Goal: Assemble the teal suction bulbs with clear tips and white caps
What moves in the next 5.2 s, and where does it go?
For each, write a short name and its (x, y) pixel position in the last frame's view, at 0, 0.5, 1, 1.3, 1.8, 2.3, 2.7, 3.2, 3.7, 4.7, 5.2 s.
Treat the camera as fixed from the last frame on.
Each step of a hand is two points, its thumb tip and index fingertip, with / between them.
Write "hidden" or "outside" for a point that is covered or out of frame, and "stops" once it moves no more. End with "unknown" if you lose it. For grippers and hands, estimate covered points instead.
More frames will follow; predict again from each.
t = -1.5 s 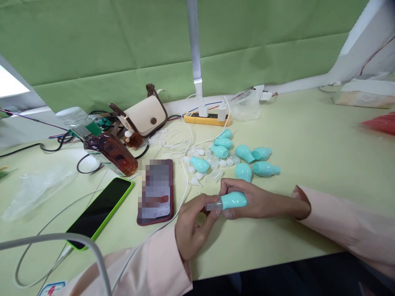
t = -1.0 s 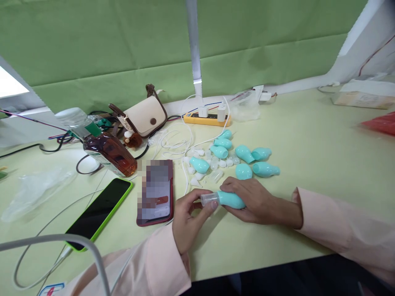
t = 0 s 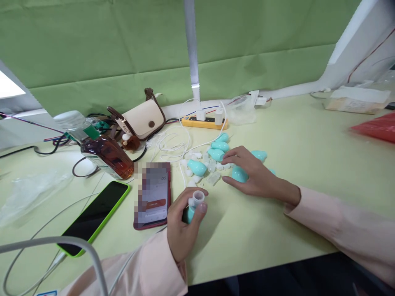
teal suction bulb with clear tip: (193, 210) (199, 213) (202, 216) (202, 217) (199, 216) (195, 213) (198, 211) (202, 216) (208, 223) (206, 210) (232, 180)
white cone cap: (196, 178) (196, 178) (196, 178) (198, 178) (200, 178) (202, 178) (218, 196) (220, 202) (224, 210) (221, 187) (245, 158)
left hand: (204, 202)/(206, 199) (211, 207)/(210, 203) (217, 212)/(215, 209) (217, 211)/(215, 210) (214, 209)/(212, 206) (210, 206)/(208, 203) (214, 207)/(213, 203) (218, 213)/(219, 205) (220, 218)/(221, 209) (218, 217)/(212, 192) (221, 218)/(206, 183)
right hand: (226, 181)/(220, 165) (220, 184)/(214, 170) (212, 185)/(197, 177) (207, 181)/(196, 178) (206, 183)/(200, 186) (209, 180)/(202, 179) (222, 198)/(211, 191) (226, 205)/(214, 205) (231, 213)/(221, 214) (221, 181)/(227, 193) (246, 146)/(242, 154)

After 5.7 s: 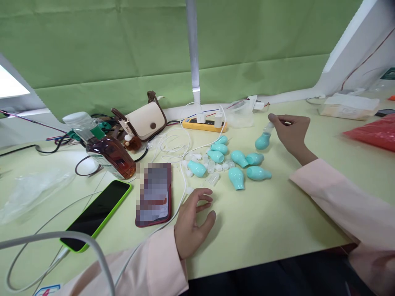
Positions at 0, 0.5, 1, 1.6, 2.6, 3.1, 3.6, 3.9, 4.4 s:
teal suction bulb with clear tip: (264, 140) (255, 145) stops
white cone cap: (271, 126) (261, 132) stops
clear plastic tip: (213, 179) (213, 179) (213, 179) (216, 181) (216, 190) (214, 190) (209, 202) (210, 204) (211, 205)
left hand: (212, 212)/(214, 194) (211, 212)/(215, 197) (211, 212)/(216, 203) (213, 214)/(220, 218) (198, 197)/(206, 190) (202, 198)/(207, 187) (209, 205)/(210, 201) (208, 207)/(211, 208) (211, 209)/(212, 203)
right hand: (271, 119)/(271, 119) (261, 124)/(263, 124) (231, 161)/(228, 153) (217, 186)/(214, 181) (221, 190)/(218, 186) (218, 193)/(212, 187) (214, 197)/(205, 180) (200, 177)/(192, 174) (206, 175)/(199, 168)

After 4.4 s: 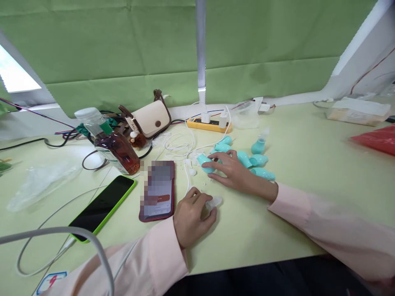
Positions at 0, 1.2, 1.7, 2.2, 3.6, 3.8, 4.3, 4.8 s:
clear plastic tip: (214, 204) (214, 207) (203, 189) (206, 189) (210, 202) (206, 197) (209, 195) (210, 197)
small white plug: hidden hidden (215, 189) (211, 195) (216, 203) (208, 196) hidden hidden
left hand: (213, 208)/(214, 202) (215, 210)/(217, 207) (205, 192)/(199, 182) (209, 193)/(206, 183) (214, 202)/(215, 199) (209, 198)/(211, 196) (213, 199)/(210, 186) (211, 198)/(211, 195)
right hand: (209, 174)/(203, 167) (205, 183)/(209, 189) (216, 189)/(215, 196) (215, 194)/(212, 203) (215, 207)/(222, 220) (220, 200)/(229, 212) (231, 175)/(245, 175) (234, 177)/(239, 172)

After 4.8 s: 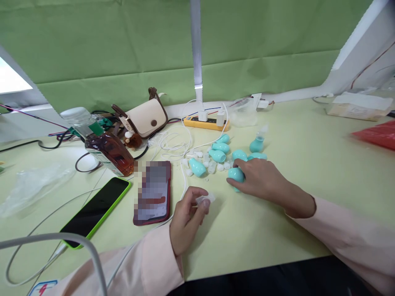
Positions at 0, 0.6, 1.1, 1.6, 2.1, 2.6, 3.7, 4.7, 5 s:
clear plastic tip: (206, 199) (202, 201) (202, 202) (199, 198) (200, 198) (203, 204) (203, 205) (207, 207) (208, 214)
small white plug: hidden (202, 199) (201, 201) (198, 197) (199, 196) (202, 201) (203, 201) (207, 206) (207, 212)
teal suction bulb: (236, 176) (218, 182) (224, 191) (221, 192) (223, 194) (226, 199) (227, 199) (230, 201) (232, 213)
left hand: (207, 200)/(207, 197) (210, 202)/(201, 203) (209, 204)/(202, 204) (207, 199)/(201, 198) (209, 200)/(201, 198) (214, 207)/(203, 203) (215, 209)/(200, 203) (215, 212)/(204, 208) (213, 216)/(209, 219)
right hand: (232, 177)/(237, 172) (220, 182)/(227, 173) (233, 203)/(220, 183) (229, 199)/(222, 190) (227, 210)/(223, 189) (227, 200)/(231, 196) (222, 204)/(230, 202) (222, 211)/(220, 197) (225, 223)/(220, 206)

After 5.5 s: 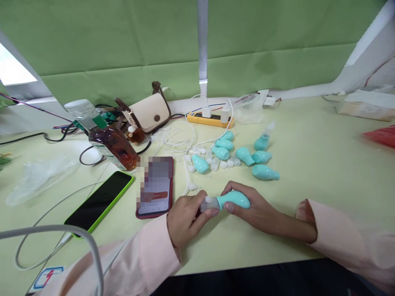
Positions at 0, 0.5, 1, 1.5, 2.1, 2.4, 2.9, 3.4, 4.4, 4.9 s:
clear plastic tip: (209, 205) (211, 208) (209, 209) (209, 207) (207, 202) (203, 199) (199, 196) (186, 190) (203, 200) (205, 196)
small white plug: (209, 200) (212, 203) (211, 216) (206, 210) (199, 203) (196, 199) (192, 196) (181, 189) (199, 197) (201, 194)
teal suction bulb: (235, 201) (232, 207) (232, 203) (232, 205) (225, 206) (192, 207) (190, 209) (187, 211) (194, 211) (197, 208)
left hand: (216, 209)/(209, 212) (219, 214)/(211, 216) (216, 222)/(211, 214) (212, 210)/(204, 215) (211, 207)/(209, 201) (207, 205)/(209, 195) (201, 200)/(203, 193) (189, 191)/(193, 194) (205, 207)/(205, 207) (212, 204)/(211, 205)
right hand: (221, 205)/(227, 203) (220, 192)/(230, 206) (231, 213)/(221, 201) (230, 215)/(218, 200) (227, 221)/(211, 194) (228, 196)/(219, 178) (230, 171)/(225, 163) (225, 169)/(220, 165) (230, 170)/(223, 165) (229, 170)/(226, 172)

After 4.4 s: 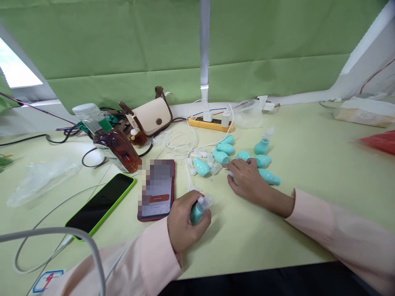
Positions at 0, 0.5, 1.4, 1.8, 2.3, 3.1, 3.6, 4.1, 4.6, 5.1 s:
clear plastic tip: (205, 203) (207, 199) (215, 212) (216, 214) (212, 207) (215, 205) (212, 202) (212, 202) (212, 204) (214, 210)
small white plug: (201, 200) (203, 197) (208, 209) (210, 213) (207, 206) (211, 200) (210, 200) (209, 200) (209, 200) (211, 205)
teal suction bulb: (196, 214) (199, 211) (198, 226) (202, 223) (198, 218) (198, 221) (196, 212) (195, 212) (196, 212) (198, 216)
white cone cap: (230, 173) (229, 173) (226, 202) (226, 204) (226, 205) (225, 197) (223, 195) (222, 196) (223, 198) (225, 205)
left hand: (207, 210)/(207, 210) (214, 206)/(213, 208) (205, 205)/(212, 218) (206, 202)/(211, 223) (196, 202)/(207, 204) (208, 202)/(206, 204) (213, 211)/(206, 206) (213, 210)/(207, 203) (217, 213)/(213, 208) (219, 216)/(215, 218)
right hand: (231, 174)/(224, 168) (230, 173)/(228, 175) (233, 198)/(230, 196) (233, 200)/(231, 199) (233, 200)/(231, 199) (229, 190)/(229, 192) (229, 191)/(229, 193) (230, 196)/(227, 194) (231, 204)/(225, 197) (235, 210)/(224, 205)

